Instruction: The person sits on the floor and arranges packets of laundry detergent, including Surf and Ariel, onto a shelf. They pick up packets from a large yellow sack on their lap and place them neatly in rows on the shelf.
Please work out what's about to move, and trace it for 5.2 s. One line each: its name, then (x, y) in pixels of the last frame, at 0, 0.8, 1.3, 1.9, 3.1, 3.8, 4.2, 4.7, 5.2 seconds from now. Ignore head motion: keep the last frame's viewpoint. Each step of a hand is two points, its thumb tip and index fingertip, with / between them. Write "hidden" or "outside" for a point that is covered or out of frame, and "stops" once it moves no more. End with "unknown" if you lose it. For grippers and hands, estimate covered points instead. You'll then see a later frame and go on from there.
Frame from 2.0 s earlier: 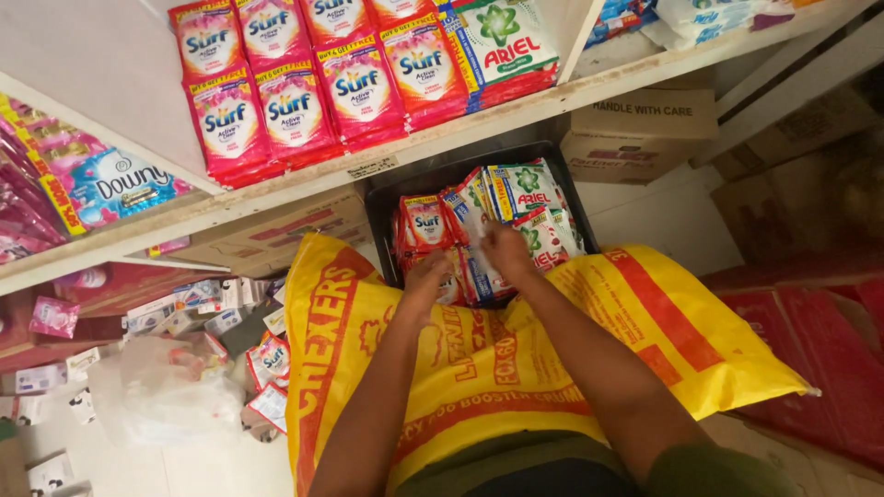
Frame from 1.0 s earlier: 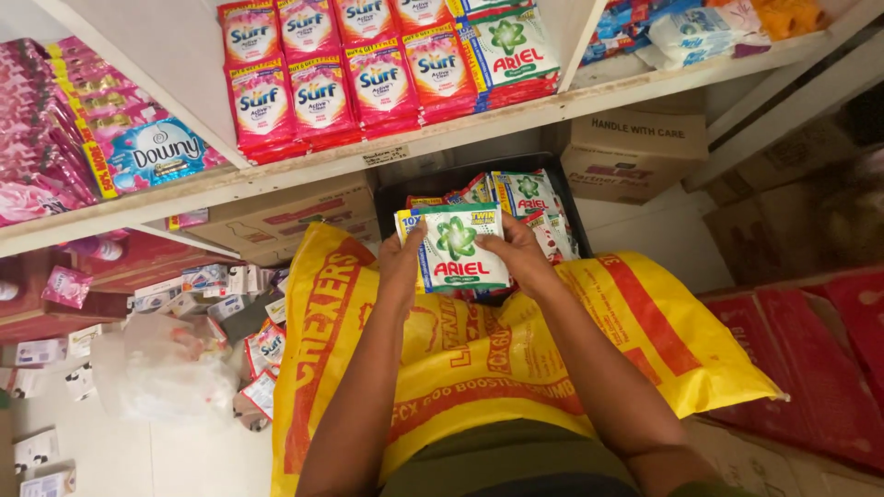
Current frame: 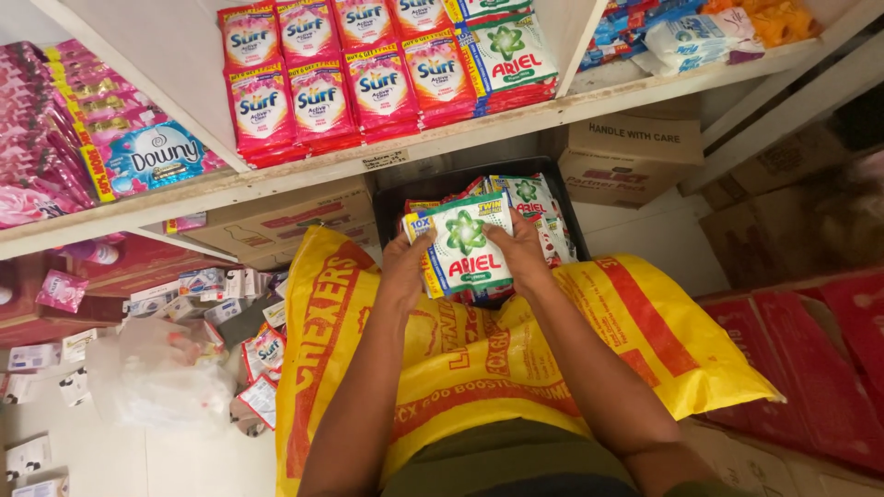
green and white Ariel packet bundle: (463, 246) (457, 236) (463, 243) (469, 225) (489, 62) (492, 49) (494, 47) stops
left hand: (433, 233)/(435, 228) (425, 223)/(431, 224) (433, 227)/(439, 226) (449, 242)/(450, 237) (456, 88)/(446, 82) (467, 60)/(460, 42) (470, 63)/(453, 38) (469, 65)/(454, 45) (460, 82)/(464, 66)
right hand: (485, 226)/(483, 214) (483, 229)/(477, 236) (498, 212)/(489, 207) (507, 212)/(499, 199) (536, 46)/(538, 23) (527, 37)/outside (488, 57)/(507, 26) (491, 56)/(495, 27) (490, 61)/(489, 29)

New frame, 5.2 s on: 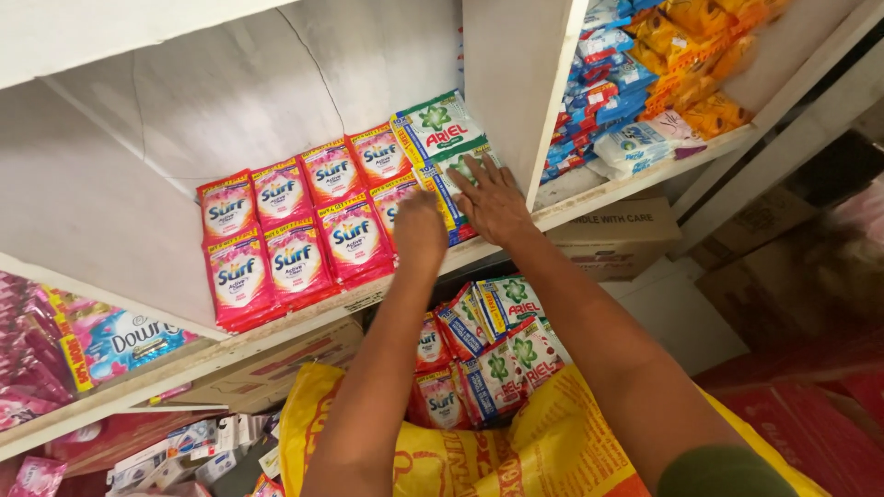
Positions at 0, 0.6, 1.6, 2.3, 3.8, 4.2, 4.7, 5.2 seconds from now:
large yellow sack with red print: (508, 456) (508, 456) (508, 456) (508, 456) (508, 456) outside (514, 496) (507, 492)
left hand: (432, 216)/(434, 201) (451, 232)/(442, 205) (355, 428)/(341, 406) (358, 427)/(343, 414) (357, 421)/(343, 409) (368, 416)/(361, 397) (429, 446)/(422, 440) (347, 375)/(363, 364)
right hand: (456, 197)/(450, 169) (451, 201)/(438, 178) (427, 249)/(411, 225) (433, 239)/(418, 219) (388, 239)/(377, 208) (435, 356)/(434, 352) (449, 444)/(446, 442) (441, 381)/(427, 361)

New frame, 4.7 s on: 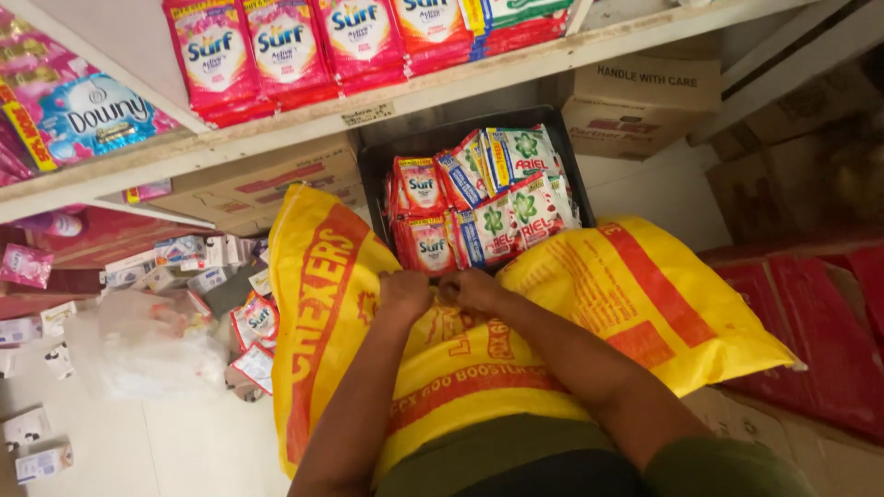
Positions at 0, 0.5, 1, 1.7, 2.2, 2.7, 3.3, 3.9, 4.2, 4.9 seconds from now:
red-orange Surf packet bundle: (428, 244) (428, 244) (428, 244) (426, 238) (433, 222) (455, 226) (457, 253) (439, 224) (436, 213) (444, 218)
left hand: (425, 292)/(418, 287) (349, 212)/(364, 207) (362, 204)/(379, 203) (388, 210)/(394, 216) (426, 231)/(421, 225) (437, 244)/(442, 230) (433, 274)/(443, 266) (414, 251)/(423, 234) (421, 247)/(422, 228) (444, 245)/(438, 222)
right hand: (444, 293)/(440, 292) (439, 239)/(427, 219) (437, 229)/(426, 206) (438, 250)/(424, 227) (443, 248)/(446, 247) (481, 206)/(477, 204) (482, 223)/(472, 206) (513, 172)/(493, 178) (459, 243)/(450, 223) (469, 225)/(460, 229)

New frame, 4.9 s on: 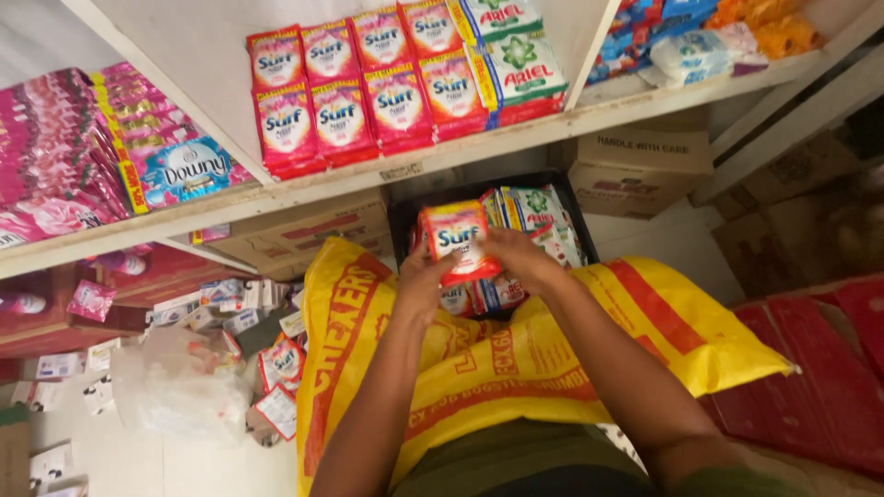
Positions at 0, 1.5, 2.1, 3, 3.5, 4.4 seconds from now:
red-orange Surf packet bundle: (459, 240) (467, 258) (478, 236) (468, 210) (469, 221) (456, 59)
left hand: (458, 253)/(454, 236) (437, 237)/(452, 234) (442, 231)/(447, 230) (394, 224)/(441, 224) (451, 220)/(455, 210) (431, 61)/(414, 33)
right hand: (479, 237)/(471, 242) (475, 238)/(472, 243) (500, 205)/(502, 216) (498, 203)/(497, 200) (499, 216)/(493, 215) (481, 42)/(478, 40)

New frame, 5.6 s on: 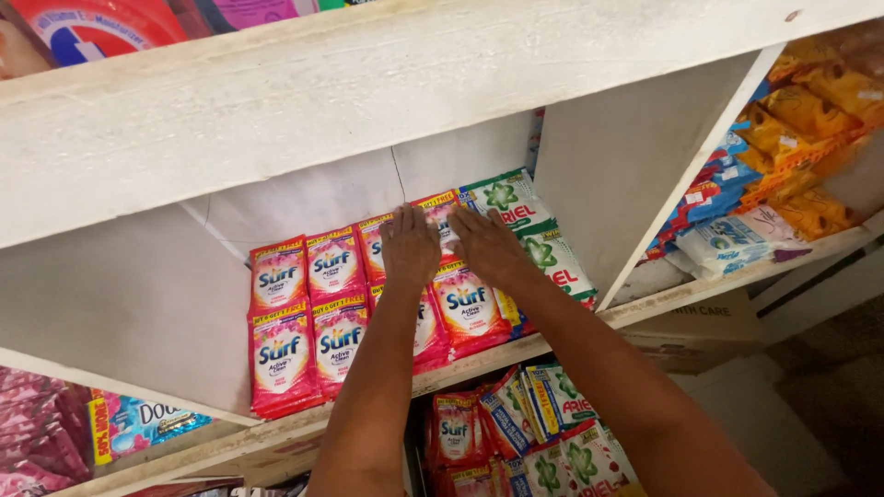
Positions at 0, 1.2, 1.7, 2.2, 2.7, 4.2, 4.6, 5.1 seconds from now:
red-orange Surf packet bundle: (441, 222) (435, 223) (439, 276) stops
red-orange Surf packet bundle: (471, 483) (471, 483) (471, 483) (471, 483) (480, 487) (490, 468) (500, 479) (506, 489)
left hand: (432, 225)/(416, 207) (435, 275)/(432, 247) (436, 357)/(429, 329) outside outside/(445, 493) (484, 479)/(489, 468) (486, 496)/(493, 480) outside
right hand: (451, 246)/(452, 214) (447, 246)/(441, 217) (460, 300)/(457, 280) (509, 496)/(512, 495) outside (509, 461)/(506, 448) (528, 481)/(525, 474) outside

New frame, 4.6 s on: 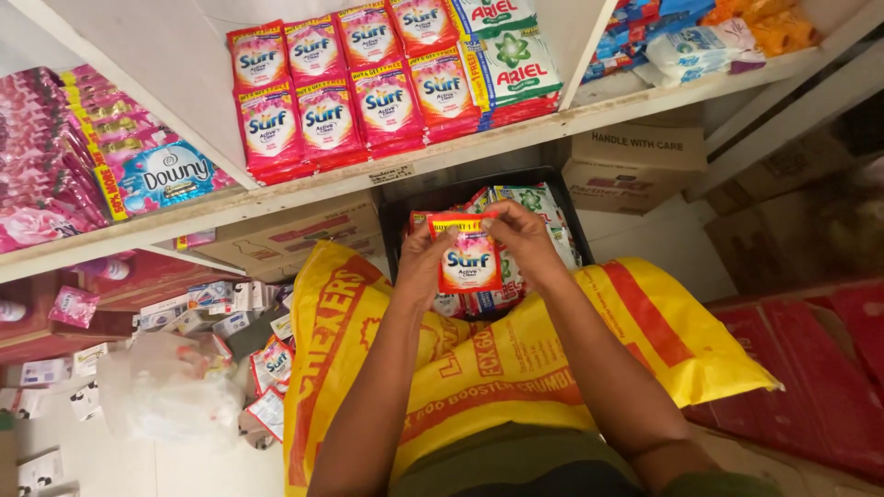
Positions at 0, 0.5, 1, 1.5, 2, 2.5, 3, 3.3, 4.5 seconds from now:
red-orange Surf packet bundle: (466, 254) (471, 258) (463, 264) (474, 258) (459, 251) (459, 251) (446, 246) (440, 243) (456, 134)
left hand: (451, 228)/(458, 221) (431, 228)/(454, 225) (432, 228)/(451, 226) (464, 253)/(467, 230) (434, 236)/(439, 224) (446, 238)/(447, 226) (428, 232)/(430, 222) (417, 228)/(422, 216) (434, 127)/(431, 124)
right hand: (486, 224)/(485, 219) (496, 231)/(492, 226) (489, 233)/(485, 232) (492, 227)/(483, 218) (480, 246)/(479, 245) (483, 234)/(487, 240) (477, 250)/(473, 256) (478, 261)/(470, 261) (478, 94)/(475, 91)

